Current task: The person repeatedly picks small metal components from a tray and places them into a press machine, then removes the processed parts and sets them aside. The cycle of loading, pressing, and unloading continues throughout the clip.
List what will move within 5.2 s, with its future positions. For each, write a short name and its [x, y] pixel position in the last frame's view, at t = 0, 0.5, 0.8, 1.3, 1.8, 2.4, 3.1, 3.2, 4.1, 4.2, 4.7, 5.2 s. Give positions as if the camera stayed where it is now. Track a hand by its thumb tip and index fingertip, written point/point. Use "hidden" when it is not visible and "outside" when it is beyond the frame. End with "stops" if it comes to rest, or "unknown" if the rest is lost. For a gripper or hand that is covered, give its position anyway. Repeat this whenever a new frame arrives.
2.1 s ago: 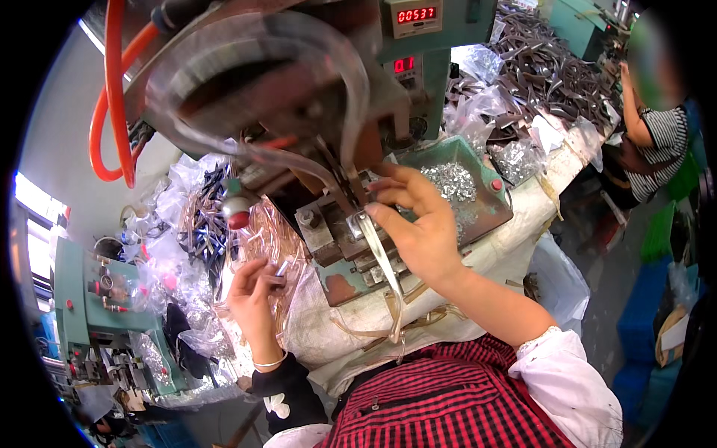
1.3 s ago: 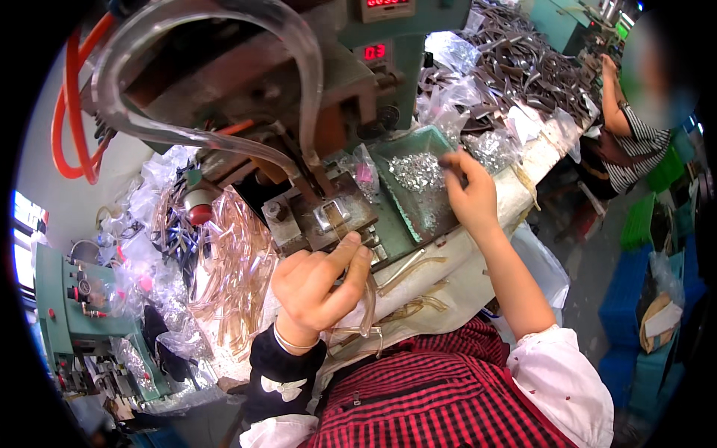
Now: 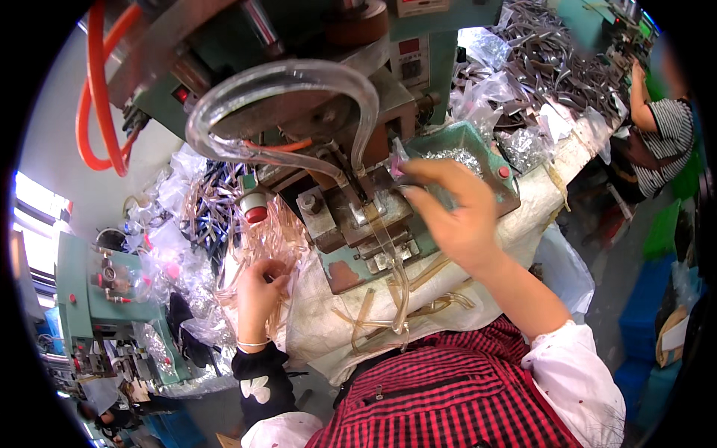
translucent amber eyeglass temple arm: [269, 278] [269, 282] [236, 276] [400, 265] [405, 273] [405, 273] [405, 273] [405, 273] hidden hidden hidden hidden
translucent amber eyeglass temple arm: hidden hidden hidden hidden hidden [229, 286] [232, 273] [253, 261] [396, 274] [396, 265] stops
left hand: [283, 276]/[281, 271] [286, 291]/[279, 288] [244, 272]/[242, 267] [389, 232]/[391, 226] [363, 279]/[356, 273] [237, 289]/[225, 277] [248, 264]/[248, 265] [258, 271]/[250, 268] [391, 294]/[393, 287] [326, 303]/[323, 297] [268, 274]/[264, 272] [279, 260]/[281, 247]
right hand: [411, 192]/[408, 169] [368, 208]/[377, 157] [472, 208]/[476, 191] [455, 174]/[462, 170] [471, 159]/[473, 165] [493, 189]/[490, 178] [369, 198]/[377, 165] [368, 195]/[374, 158] [475, 194]/[480, 190] [477, 195]/[481, 192] [506, 196]/[506, 187] [381, 191]/[390, 159]

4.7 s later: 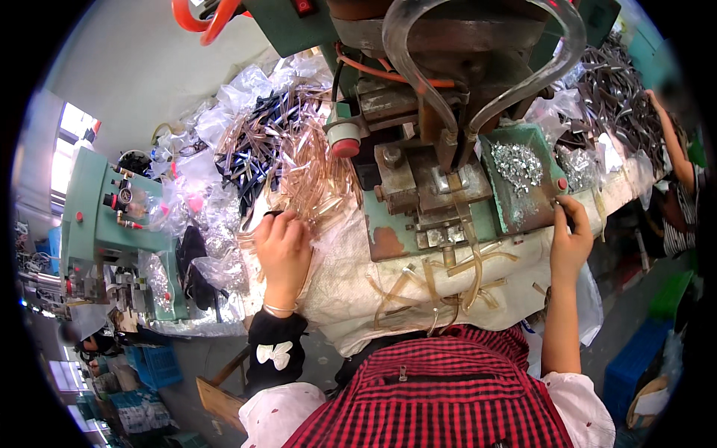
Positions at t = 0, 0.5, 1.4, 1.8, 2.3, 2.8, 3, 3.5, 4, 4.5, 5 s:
translucent amber eyeglass temple arm: hidden hidden [459, 249] [460, 248] [477, 235] [477, 235] [477, 235] hidden hidden hidden hidden
translucent amber eyeglass temple arm: hidden hidden hidden hidden hidden hidden [281, 192] [456, 252] [477, 243] stops
left hand: [301, 227]/[298, 223] [315, 214]/[322, 201] [475, 277]/[472, 272] [464, 287]/[476, 277] outside [311, 194]/[304, 199] [298, 194]/[294, 192] [472, 263]/[479, 254] [474, 237]/[485, 236] [313, 258]/[313, 255] [307, 199]/[302, 190]
right hand: [558, 208]/[560, 199] [460, 167]/[475, 137] [543, 168]/[546, 152] [521, 207]/[525, 198] [525, 185]/[525, 176] [485, 160]/[489, 141] [473, 166]/[488, 137] [498, 191]/[501, 156] [532, 189]/[532, 180] [533, 190]/[535, 184] [548, 186]/[551, 173]

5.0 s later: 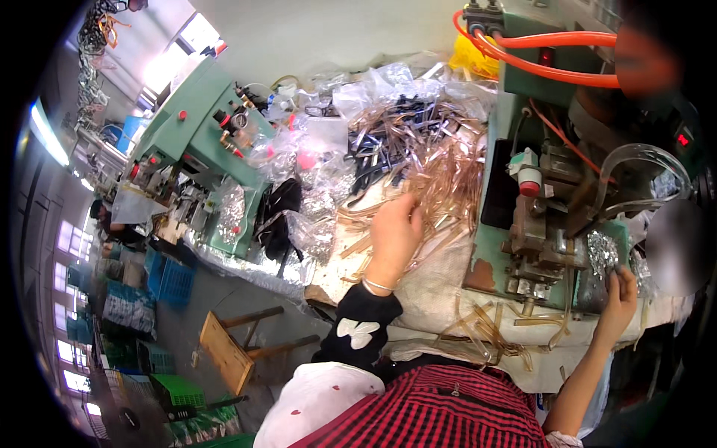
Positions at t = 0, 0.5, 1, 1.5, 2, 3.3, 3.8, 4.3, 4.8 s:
translucent amber eyeglass temple arm: hidden [369, 200] [521, 295] [516, 298] [548, 302] hidden hidden hidden hidden
left hand: [419, 211]/[418, 201] [381, 197]/[393, 190] [551, 296]/[564, 292] [541, 298]/[561, 292] [372, 283]/[372, 278] [533, 318]/[560, 312] [546, 304]/[562, 301] [310, 234]/[313, 225] [347, 216]/[327, 187]
right hand: [612, 276]/[618, 266] [563, 234]/[579, 211] [602, 235]/[616, 211] [594, 283]/[598, 280] [603, 247]/[605, 239] [594, 277]/[598, 262] [599, 277]/[602, 271] [603, 270]/[606, 265] [601, 278]/[606, 268]

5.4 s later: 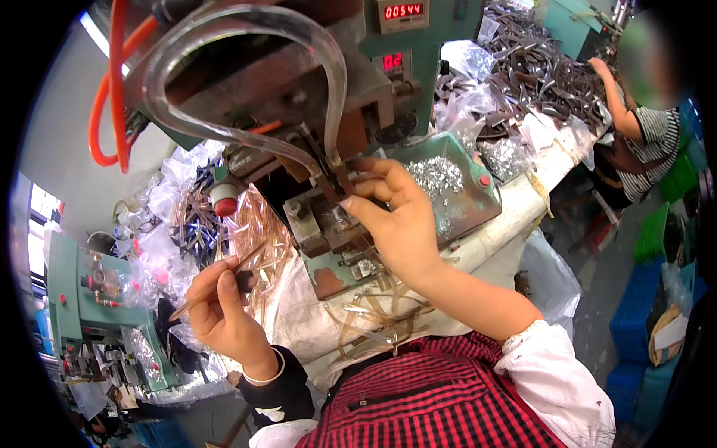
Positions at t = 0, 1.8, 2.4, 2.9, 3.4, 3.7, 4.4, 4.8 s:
translucent amber eyeglass temple arm: [220, 280] [379, 272] hidden hidden hidden hidden hidden hidden
translucent amber eyeglass temple arm: hidden [236, 289] [209, 309] [206, 239] [365, 265] [380, 269] [390, 260] [390, 260]
left hand: [220, 273]/[224, 266] [250, 280]/[247, 278] [219, 306]/[222, 295] [223, 213]/[222, 203] [366, 253]/[373, 251] [376, 246]/[381, 250] [346, 421]/[348, 430] [355, 427]/[355, 434]
right hand: [349, 203]/[357, 165] [443, 192]/[445, 189] [458, 195]/[458, 188] [349, 206]/[353, 176] [397, 203]/[394, 154] [467, 175]/[472, 148] [455, 188]/[456, 184] [473, 199]/[472, 190]

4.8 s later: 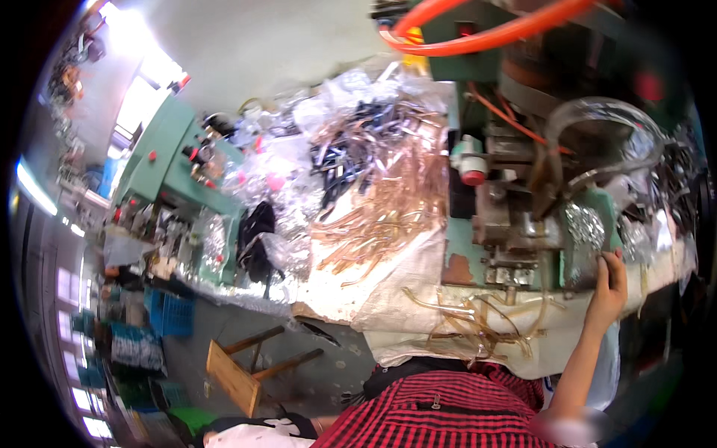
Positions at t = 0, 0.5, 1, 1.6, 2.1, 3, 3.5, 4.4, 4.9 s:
translucent amber eyeglass temple arm: hidden [429, 209] [380, 260] hidden hidden hidden hidden hidden hidden
bunch of amber eyeglass temple arms: [482, 325] [482, 325] [482, 325] [472, 325] [526, 344] [513, 339] [558, 367] hidden hidden
left hand: [370, 408]/[364, 413] [437, 205]/[436, 202] [383, 265]/[384, 260] [433, 306]/[431, 287] [494, 365]/[513, 352] [461, 405]/[476, 401] [531, 388]/[537, 379] [338, 265]/[338, 260] [331, 246]/[330, 244]
right hand: [598, 259]/[600, 251] [534, 212]/[551, 185] [559, 269]/[574, 227] [473, 330]/[494, 296] [552, 333]/[570, 320] [522, 346]/[524, 332] [565, 367]/[573, 358] [531, 351]/[534, 332] [590, 282]/[596, 273]

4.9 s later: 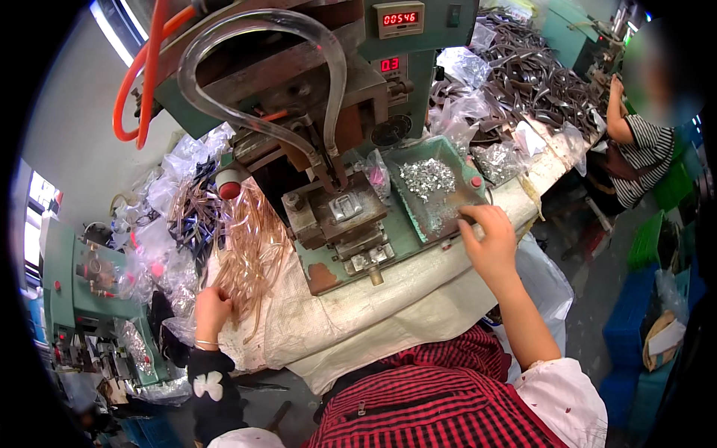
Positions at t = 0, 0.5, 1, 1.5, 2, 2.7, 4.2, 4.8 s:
translucent amber eyeglass temple arm: [226, 296] [297, 291] [369, 258] [383, 263] stops
translucent amber eyeglass temple arm: hidden hidden hidden hidden [198, 271] [226, 258] [370, 258] [370, 258]
left hand: [226, 302]/[225, 301] [309, 287]/[303, 282] [387, 264]/[380, 254] [232, 296]/[229, 283] [200, 277]/[195, 265] [218, 260]/[221, 250] [211, 282]/[211, 277] [260, 266]/[258, 266]
right hand: [464, 224]/[465, 214] [437, 205]/[443, 204] [458, 168]/[458, 162] [448, 200]/[447, 193] [479, 207]/[479, 199] [349, 199]/[357, 167] [436, 186]/[433, 178] [371, 193]/[371, 172]

